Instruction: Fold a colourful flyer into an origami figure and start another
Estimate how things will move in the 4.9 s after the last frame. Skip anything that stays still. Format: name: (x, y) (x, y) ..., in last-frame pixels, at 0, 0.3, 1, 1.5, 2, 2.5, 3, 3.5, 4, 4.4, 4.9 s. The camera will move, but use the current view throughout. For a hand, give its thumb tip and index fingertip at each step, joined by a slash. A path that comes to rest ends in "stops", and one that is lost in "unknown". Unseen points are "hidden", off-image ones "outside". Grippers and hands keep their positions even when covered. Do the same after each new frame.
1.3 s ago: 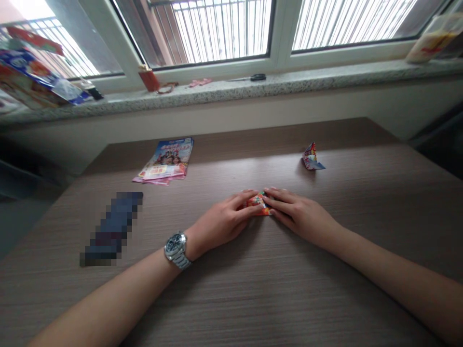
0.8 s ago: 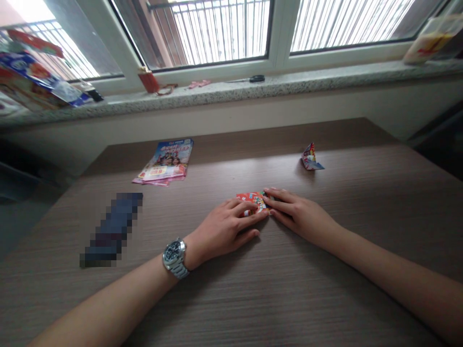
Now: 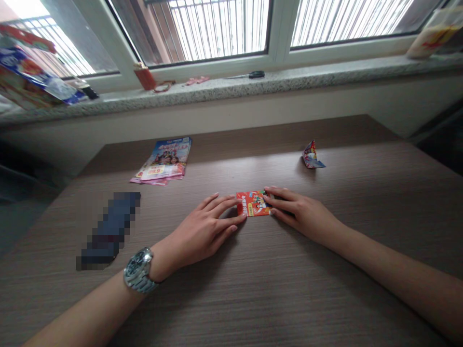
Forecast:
left hand: (235, 229)/(249, 218) (230, 229)/(246, 218) (239, 241)/(251, 223) (260, 243)/(266, 219) (252, 212)/(256, 190) (255, 213)/(260, 194) stops
right hand: (274, 210)/(262, 200) (274, 211)/(261, 201) (277, 205)/(263, 197) (271, 217)/(256, 208) (273, 214)/(258, 210) (264, 194)/(266, 195) (265, 204)/(269, 204) (268, 217)/(272, 218) (268, 206)/(271, 209) (264, 195)/(265, 198) (263, 182)/(263, 186)

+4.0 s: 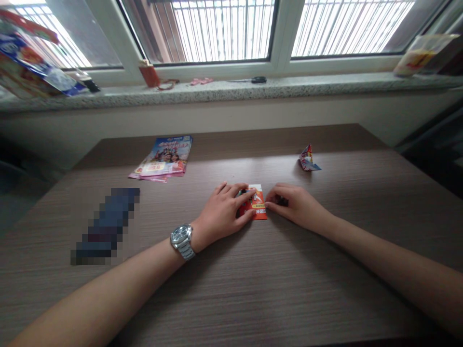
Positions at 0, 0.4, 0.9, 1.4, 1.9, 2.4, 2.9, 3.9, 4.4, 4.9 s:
red and white folded flyer: (255, 201) (255, 201) (255, 201) (252, 202) (250, 192) (250, 193) (250, 191) (250, 194) (242, 189) (244, 190)
left hand: (255, 212)/(259, 192) (255, 212)/(258, 192) (255, 212)/(259, 192) (250, 204)/(257, 192) (245, 206)/(257, 196) (244, 206)/(258, 197) (245, 206)/(259, 197) (242, 209)/(258, 199) (249, 208)/(256, 192) (250, 210)/(255, 198)
right hand: (266, 205)/(269, 207) (262, 194)/(263, 197) (262, 182)/(262, 186) (261, 185)/(262, 188) (263, 198)/(264, 199) (261, 191)/(261, 193) (257, 180)/(258, 182) (265, 202)/(253, 193) (266, 207)/(254, 194) (269, 216)/(256, 211)

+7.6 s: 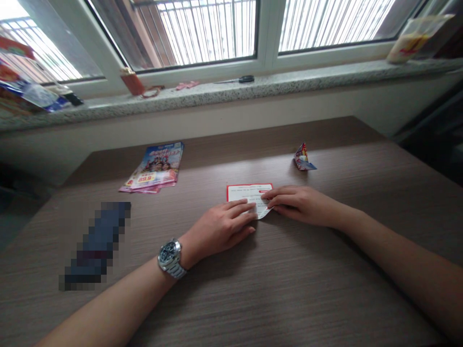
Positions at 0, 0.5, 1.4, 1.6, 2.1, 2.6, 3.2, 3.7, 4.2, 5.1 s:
left hand: (253, 230)/(258, 218) (255, 237)/(264, 222) (257, 238)/(266, 219) (258, 237)/(266, 220) (257, 237)/(266, 218) (256, 239)/(266, 220) (257, 241)/(266, 221) (256, 241)/(265, 217) (256, 240)/(265, 216) (252, 243)/(264, 223)
right hand: (277, 210)/(268, 213) (269, 204)/(261, 203) (260, 197)/(259, 197) (269, 204)/(258, 198) (274, 215)/(257, 206) (273, 215)/(257, 205) (273, 218)/(256, 205) (273, 218)/(256, 205) (274, 218)/(256, 204) (278, 228)/(258, 215)

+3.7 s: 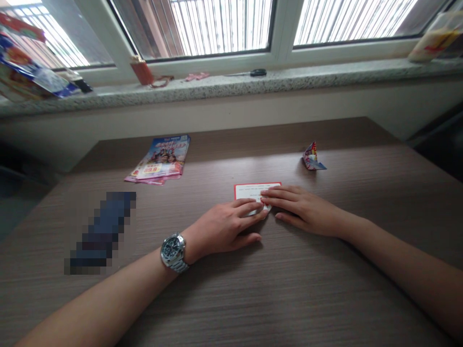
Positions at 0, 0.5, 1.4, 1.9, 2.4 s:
left hand: (260, 238)/(270, 214) (260, 237)/(270, 213) (255, 239)/(268, 220) (250, 238)/(262, 221) (256, 242)/(268, 219)
right hand: (278, 216)/(261, 202) (278, 216)/(261, 201) (283, 226)/(263, 212) stops

